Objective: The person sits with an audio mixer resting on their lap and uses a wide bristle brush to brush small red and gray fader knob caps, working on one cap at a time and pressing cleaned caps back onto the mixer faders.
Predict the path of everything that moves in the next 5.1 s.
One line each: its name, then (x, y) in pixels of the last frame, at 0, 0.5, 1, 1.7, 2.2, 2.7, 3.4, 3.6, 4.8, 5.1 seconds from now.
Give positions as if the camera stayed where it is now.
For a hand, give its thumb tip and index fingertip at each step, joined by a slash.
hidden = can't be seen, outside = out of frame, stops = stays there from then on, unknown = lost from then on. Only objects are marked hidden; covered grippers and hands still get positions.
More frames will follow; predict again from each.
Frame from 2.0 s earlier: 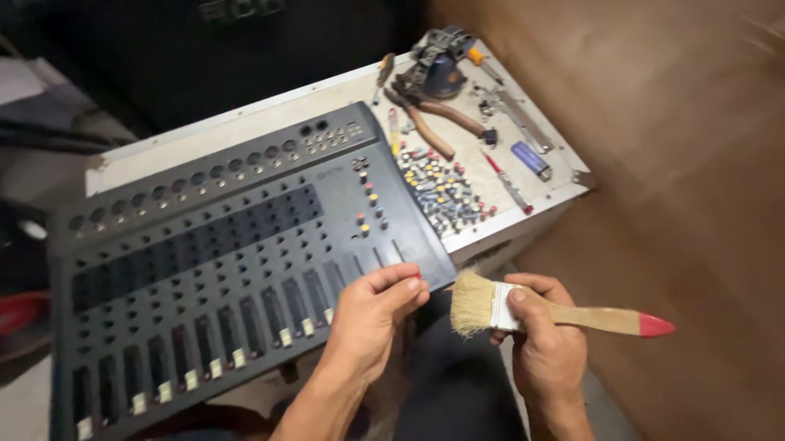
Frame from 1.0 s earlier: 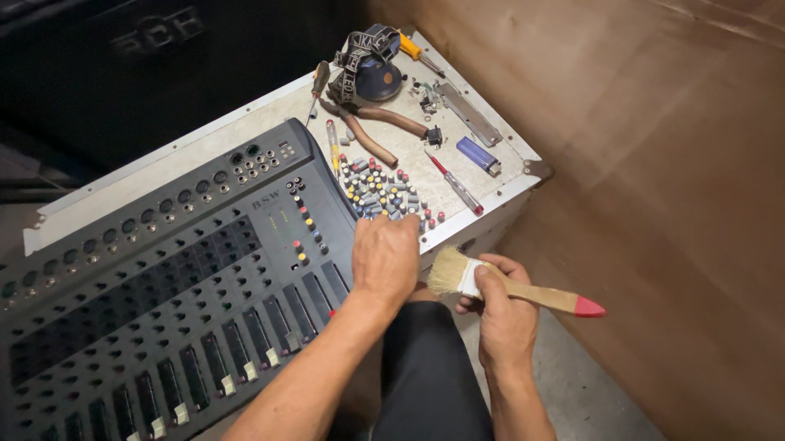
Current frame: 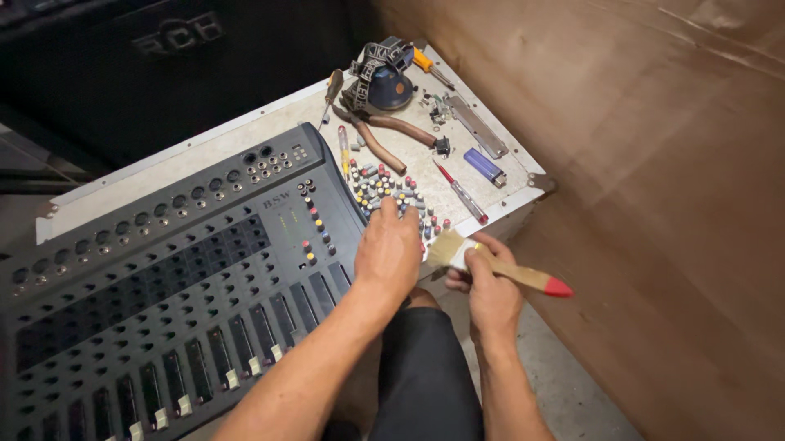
wide bristle brush with red-tipped wooden handle: (491, 262) (467, 227) (482, 234) (310, 318) (184, 375) (326, 343) (344, 334) (321, 347) (283, 360) (293, 374)
left hand: (408, 239)/(410, 220) (400, 232)/(411, 208) (376, 227)/(380, 202) (146, 356)/(136, 342) outside (175, 390)/(156, 359) (215, 365)/(198, 336) (155, 387)/(127, 355) (138, 395)/(117, 367) (75, 414)/(58, 383)
right hand: (473, 251)/(475, 236) (443, 220)/(447, 202) (455, 222)/(460, 201) (268, 311)/(276, 280) (137, 379)/(149, 338) (280, 326)/(293, 291) (300, 323)/(312, 294) (274, 330)/(290, 298) (236, 352)/(250, 319) (249, 362)/(262, 326)

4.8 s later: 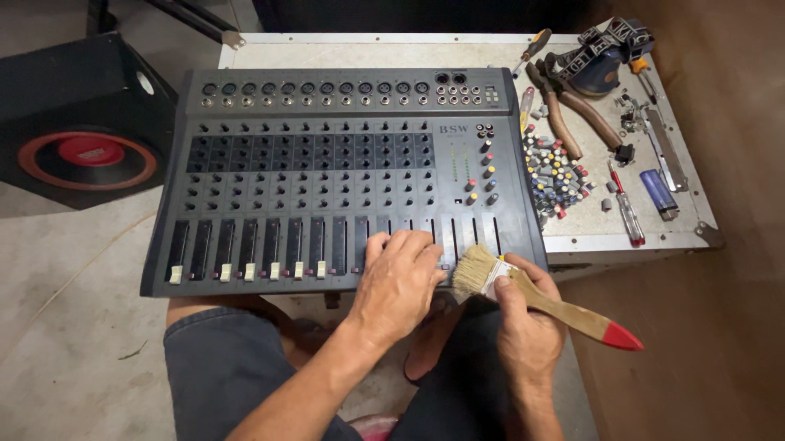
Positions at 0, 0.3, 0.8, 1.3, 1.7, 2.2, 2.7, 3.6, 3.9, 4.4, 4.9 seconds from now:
wide bristle brush with red-tipped wooden handle: (540, 300) (552, 314) (494, 357) (486, 431) outside outside outside outside outside outside outside
small gray cap with red inside: hidden (427, 258) (402, 294) (322, 383) outside outside outside outside outside outside outside
left hand: (443, 276)/(443, 252) (435, 272)/(424, 246) (383, 297)/(408, 294) (302, 398)/(329, 372) outside outside outside outside outside outside outside
right hand: (505, 279)/(511, 260) (523, 291)/(525, 269) (466, 334)/(461, 308) (455, 413)/(442, 379) outside outside outside outside outside outside outside

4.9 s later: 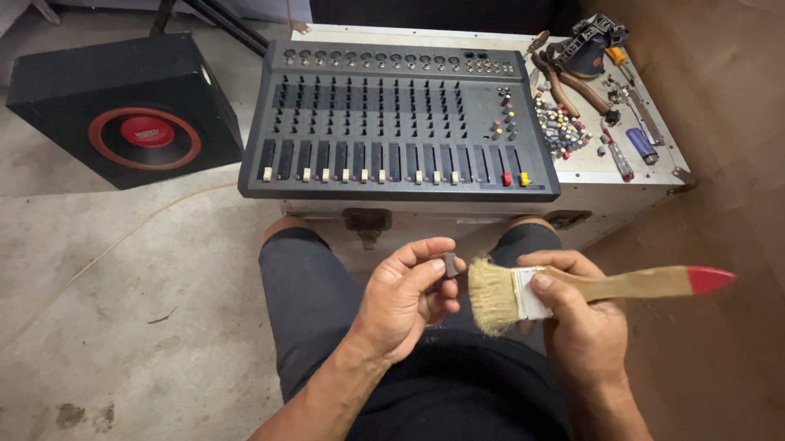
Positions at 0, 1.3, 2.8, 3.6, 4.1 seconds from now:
wide bristle brush with red-tipped wooden handle: (586, 289) (553, 302) (569, 301) (577, 299) (583, 297)
left hand: (436, 262)/(447, 248) (444, 270)/(447, 257) (436, 266)/(442, 255) (426, 259)/(431, 253) (431, 263)/(443, 257)
right hand: (542, 278)/(527, 264) (510, 286)/(508, 253) (524, 283)/(521, 247) (530, 291)/(514, 262) (538, 279)/(533, 243)

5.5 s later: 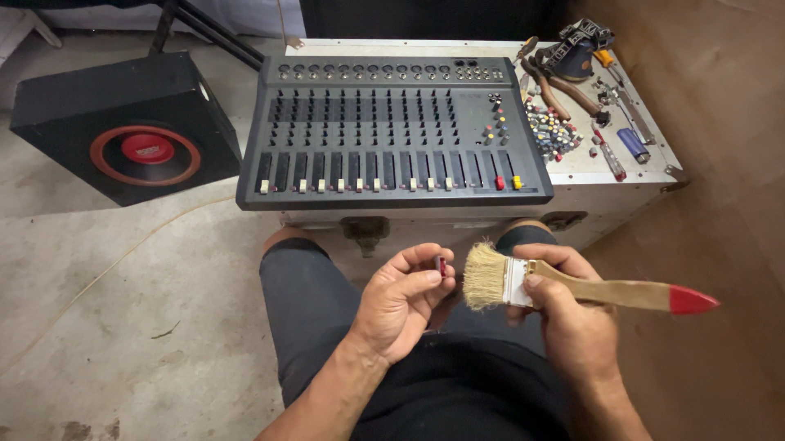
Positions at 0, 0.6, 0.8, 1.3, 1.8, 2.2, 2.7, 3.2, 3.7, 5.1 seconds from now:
wide bristle brush with red-tipped wooden handle: (574, 289) (565, 299) (543, 304) (560, 290) (558, 269) (558, 268) (565, 274) (570, 275) (573, 284) (576, 278)
small gray cap with red inside: (440, 266) (448, 279) (445, 269) (443, 267) (442, 263) (455, 272) (459, 275) (451, 266) (457, 280) (449, 275)
left hand: (432, 273)/(435, 251) (442, 275)/(447, 265) (436, 273)/(439, 262) (431, 268)/(433, 258) (445, 278)/(442, 251) (459, 287)/(458, 259) (461, 292)/(461, 264) (457, 283)/(455, 256) (449, 287)/(463, 269) (435, 266)/(454, 277)
right hand: (533, 279)/(521, 254) (520, 285)/(515, 254) (503, 304)/(484, 287) (521, 283)/(503, 266) (548, 260)/(525, 240) (550, 254)/(524, 243) (547, 266)/(524, 257) (551, 265)/(527, 254) (539, 272)/(543, 235) (542, 269)/(531, 252)

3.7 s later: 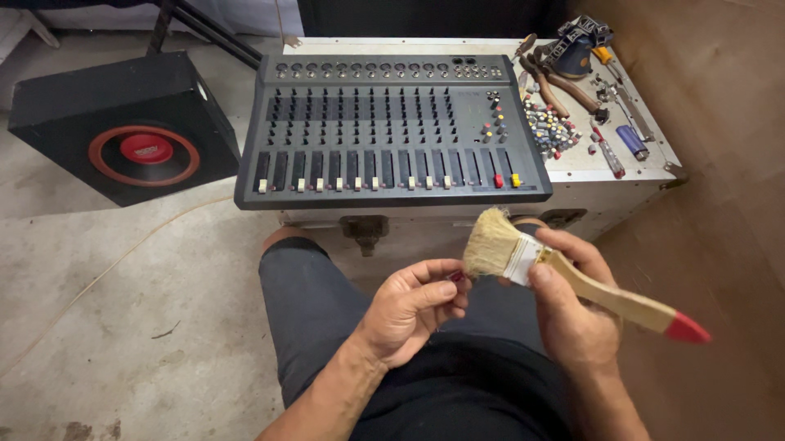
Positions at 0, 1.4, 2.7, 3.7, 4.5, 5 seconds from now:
wide bristle brush with red-tipped wooden handle: (572, 281) (575, 275) (572, 279) (561, 282) (572, 253) (569, 195)
small gray cap with red inside: (455, 278) (448, 273) (449, 268) (454, 278) (458, 257) (470, 171)
left hand: (447, 284)/(461, 267) (433, 264)/(452, 275) (435, 268)/(460, 262) (450, 286)/(462, 268) (450, 257)/(454, 245) (473, 178)/(469, 164)
right hand: (538, 269)/(541, 232) (541, 266)/(530, 250) (537, 274)/(524, 262) (525, 275)/(513, 263) (551, 235)/(540, 224) (554, 179)/(545, 174)

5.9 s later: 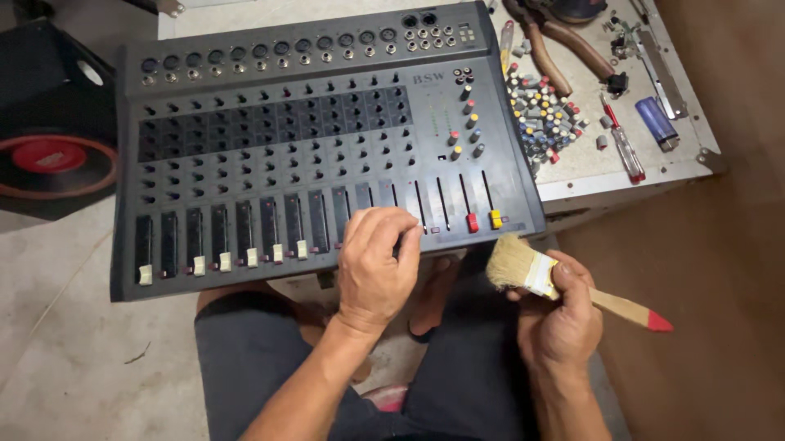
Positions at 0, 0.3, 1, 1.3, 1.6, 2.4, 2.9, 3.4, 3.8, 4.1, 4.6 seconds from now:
wide bristle brush with red-tipped wooden handle: (572, 289) (561, 289) (527, 230) (521, 224) (525, 222) (530, 228) (528, 219) (529, 221) (534, 230) (529, 230) (520, 227)
small gray cap with red inside: hidden hidden hidden hidden hidden hidden hidden hidden hidden (373, 228) (353, 216)
left hand: (416, 228)/(411, 224) (383, 236)/(383, 230) (397, 252)/(392, 224) (397, 240)/(394, 216) (400, 236)/(393, 210) (406, 246)/(395, 213) (404, 228)/(396, 204) (407, 231)/(398, 200) (390, 212)/(371, 190) (357, 216)/(359, 214) (352, 219)/(345, 207)
right hand: (567, 269)/(554, 253) (552, 265)/(540, 247) (505, 207)/(503, 191) (500, 199)/(497, 185) (506, 198)/(501, 185) (514, 205)/(507, 192) (512, 197)/(502, 186) (513, 198)/(501, 189) (521, 206)/(509, 195) (518, 210)/(506, 196) (505, 208)/(499, 191)

